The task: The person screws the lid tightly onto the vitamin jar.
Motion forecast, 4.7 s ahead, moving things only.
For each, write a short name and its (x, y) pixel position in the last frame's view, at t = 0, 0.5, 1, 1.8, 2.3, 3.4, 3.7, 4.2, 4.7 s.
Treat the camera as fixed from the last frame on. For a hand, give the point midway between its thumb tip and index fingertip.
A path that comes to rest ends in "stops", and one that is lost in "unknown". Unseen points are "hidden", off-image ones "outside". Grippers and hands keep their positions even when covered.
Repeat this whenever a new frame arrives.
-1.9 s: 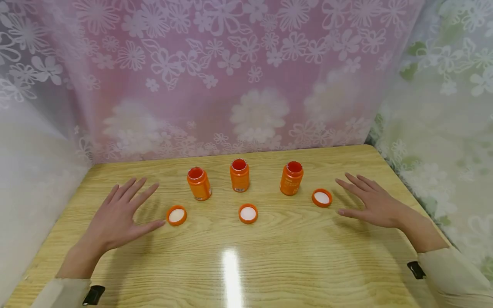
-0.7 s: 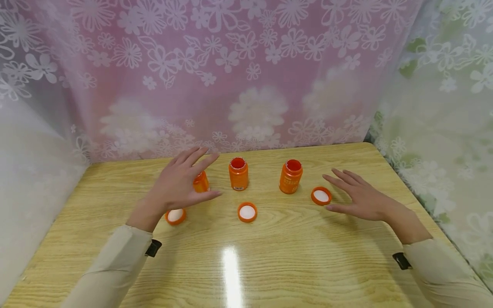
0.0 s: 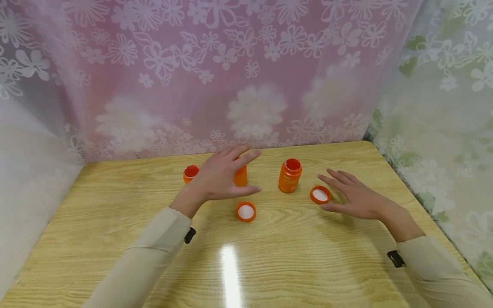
left hand: (265, 170) (282, 171) (287, 173) (292, 173) (298, 170) stops

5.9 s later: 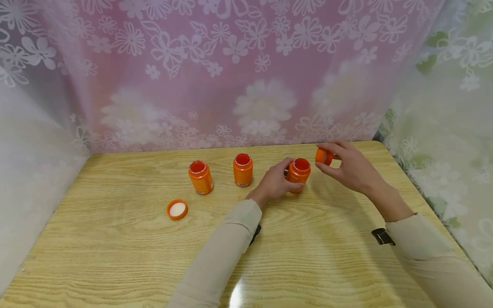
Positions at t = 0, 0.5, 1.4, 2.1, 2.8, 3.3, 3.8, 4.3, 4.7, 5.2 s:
orange jar lid with white liner: (324, 156) (311, 150) (302, 151) (304, 157) (303, 162) stops
right hand: (322, 157) (311, 150) (306, 153) (308, 162) (308, 168) (306, 168) (302, 164) (300, 167) stops

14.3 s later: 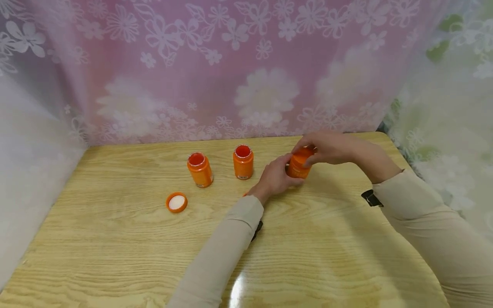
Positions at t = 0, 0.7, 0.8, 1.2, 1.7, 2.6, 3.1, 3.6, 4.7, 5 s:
left hand: (306, 168) (306, 170) (307, 170) (306, 169) (306, 170) (306, 170) (305, 169) (306, 168) (283, 155) (263, 151)

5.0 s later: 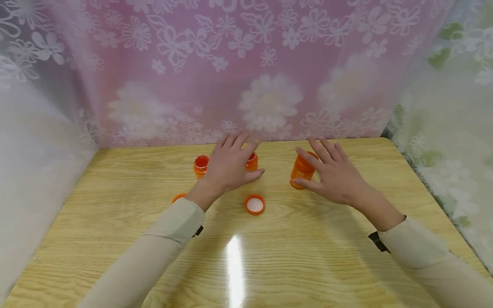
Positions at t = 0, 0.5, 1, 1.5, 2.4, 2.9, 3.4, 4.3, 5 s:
left hand: (267, 154) (239, 156) (230, 156) (240, 156) (252, 157) (254, 159) stops
right hand: (302, 165) (280, 180) (264, 194) unknown

